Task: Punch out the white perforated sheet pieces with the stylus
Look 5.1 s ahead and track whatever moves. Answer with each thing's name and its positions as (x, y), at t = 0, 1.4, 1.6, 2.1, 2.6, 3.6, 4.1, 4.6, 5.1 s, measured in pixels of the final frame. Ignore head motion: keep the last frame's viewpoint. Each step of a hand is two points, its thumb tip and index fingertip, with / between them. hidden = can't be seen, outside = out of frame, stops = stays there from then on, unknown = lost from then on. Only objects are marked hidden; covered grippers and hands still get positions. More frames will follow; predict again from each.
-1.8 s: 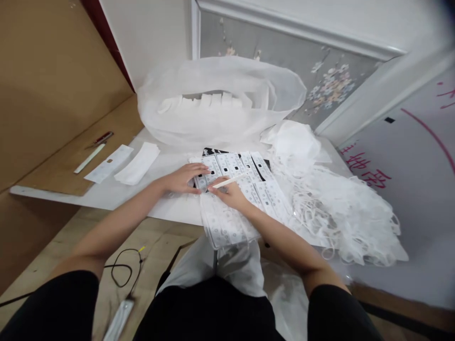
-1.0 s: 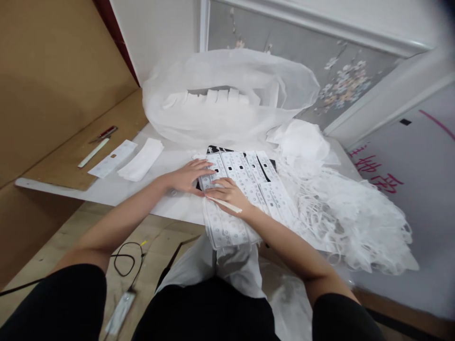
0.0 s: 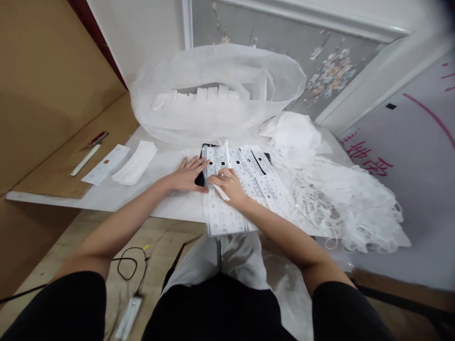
white stylus: (220, 191) (215, 194) (219, 182) (224, 176) (226, 177) (228, 182) (250, 141) outside (257, 143)
white perforated printed sheet: (242, 188) (242, 188) (242, 188) (242, 188) (242, 188) (242, 188) (245, 194) (271, 202) (271, 202)
stack of white sheet pieces: hidden hidden hidden hidden hidden hidden (231, 150) (332, 42) (224, 153)
right hand: (213, 183)/(209, 183) (214, 182)/(209, 183) (215, 177)/(210, 178) (215, 177)/(212, 179) (213, 179)/(209, 180) (213, 181)/(208, 182) (244, 135)/(239, 134) outside (231, 142)/(221, 147)

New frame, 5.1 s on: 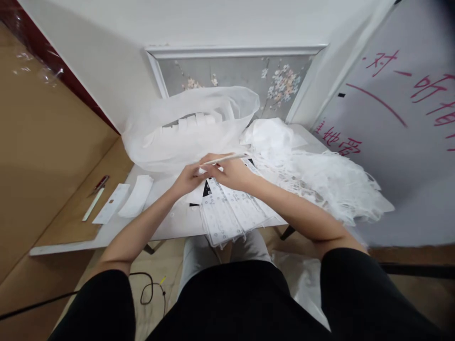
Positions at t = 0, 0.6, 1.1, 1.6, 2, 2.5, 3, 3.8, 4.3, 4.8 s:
white stylus: (222, 159) (236, 170) (225, 184) (229, 194) (234, 178) (284, 96) (236, 172) (257, 155) (300, 123) (257, 151)
stack of white sheet pieces: (203, 171) (201, 183) (211, 209) (210, 207) (210, 205) (208, 202) (204, 184) (220, 179) (254, 140) (225, 173)
left hand: (214, 173)/(211, 168) (209, 188)/(206, 186) (215, 211)/(215, 198) (216, 209)/(213, 198) (215, 209)/(215, 196) (213, 203)/(214, 196) (212, 190)/(213, 188) (195, 164)/(211, 162) (187, 148)/(212, 158) unknown
right hand: (200, 164)/(197, 168) (219, 175)/(218, 179) (215, 188)/(214, 189) (217, 193)/(213, 195) (225, 171)/(221, 169) (228, 135)/(228, 136) (214, 176)/(212, 178) (233, 159)/(228, 160) (262, 134)/(261, 136) (231, 159)/(225, 159)

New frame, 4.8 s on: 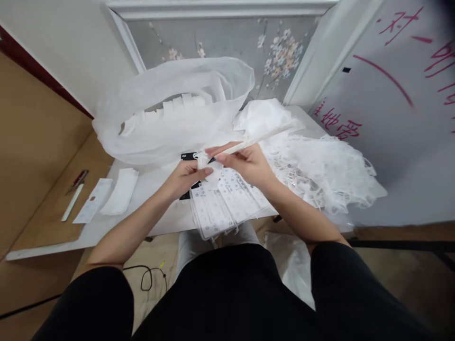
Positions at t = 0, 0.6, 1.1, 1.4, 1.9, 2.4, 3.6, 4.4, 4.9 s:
white stylus: (249, 141) (226, 170) (233, 169) (234, 186) (261, 118) (262, 148) (238, 163) (236, 168) (242, 174)
right hand: (218, 153)/(212, 152) (217, 175)/(215, 176) (218, 177)/(215, 178) (220, 184)/(213, 183) (251, 114)/(249, 114) (234, 151)/(231, 157) (228, 169)/(226, 171) (228, 172)/(225, 174) (231, 169)/(228, 167)

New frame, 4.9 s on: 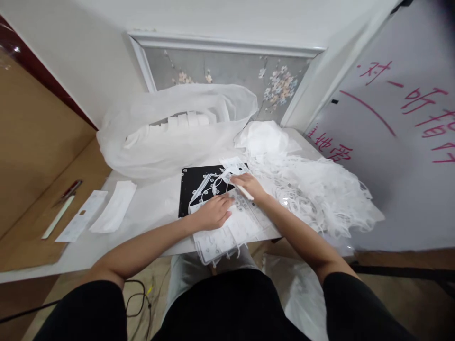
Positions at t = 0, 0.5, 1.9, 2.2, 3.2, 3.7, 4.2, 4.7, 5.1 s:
white stylus: (244, 191) (305, 101) (250, 172) (250, 175) (250, 193) (249, 191) (258, 189) (274, 185) (275, 184)
left hand: (231, 212)/(235, 202) (228, 211)/(232, 208) (247, 206)/(247, 204) (243, 206)/(245, 198) (244, 205)/(246, 201) (244, 206)/(247, 200) (240, 198)/(243, 197) (236, 185)/(241, 183) (229, 181)/(235, 180)
right hand: (233, 187)/(230, 183) (281, 112)/(279, 125) (241, 177)/(238, 180) (243, 178)/(240, 182) (240, 185)/(239, 179) (240, 177)/(242, 180) unknown

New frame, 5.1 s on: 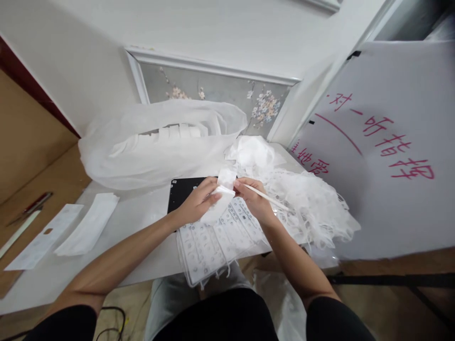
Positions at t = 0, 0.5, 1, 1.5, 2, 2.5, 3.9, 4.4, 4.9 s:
white stylus: (264, 196) (253, 196) (253, 204) (250, 206) (252, 208) (252, 210) hidden (252, 187) (256, 191)
left hand: (221, 193)/(226, 192) (215, 184)/(221, 173) (212, 185)/(218, 181) (210, 185)/(213, 185) (211, 187)/(212, 178) (213, 190)/(216, 187) (241, 217)/(244, 214) stops
right hand: (234, 182)/(232, 188) (227, 182)/(224, 184) (227, 188)/(221, 189) (223, 191)/(219, 188) (220, 197)/(221, 192) (223, 194)/(221, 191) unknown

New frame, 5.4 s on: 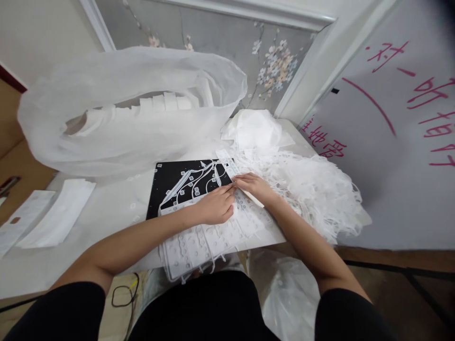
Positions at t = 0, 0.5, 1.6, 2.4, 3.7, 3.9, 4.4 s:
white stylus: (251, 197) (317, 125) (251, 140) (237, 193) hidden hidden hidden
stack of white sheet pieces: hidden hidden (187, 173) (180, 179) (190, 221) (194, 225) (193, 224)
left hand: (235, 209)/(238, 204) (233, 207)/(233, 196) (180, 164)/(182, 163) (174, 158)/(172, 143) (176, 234)/(180, 211) (175, 231)/(181, 218) (177, 236)/(179, 212)
right hand: (238, 187)/(233, 188) (307, 117)/(301, 115) (215, 144)/(217, 145) (237, 180)/(228, 177) (204, 227)/(194, 214) (211, 228)/(204, 216) (215, 231)/(206, 212)

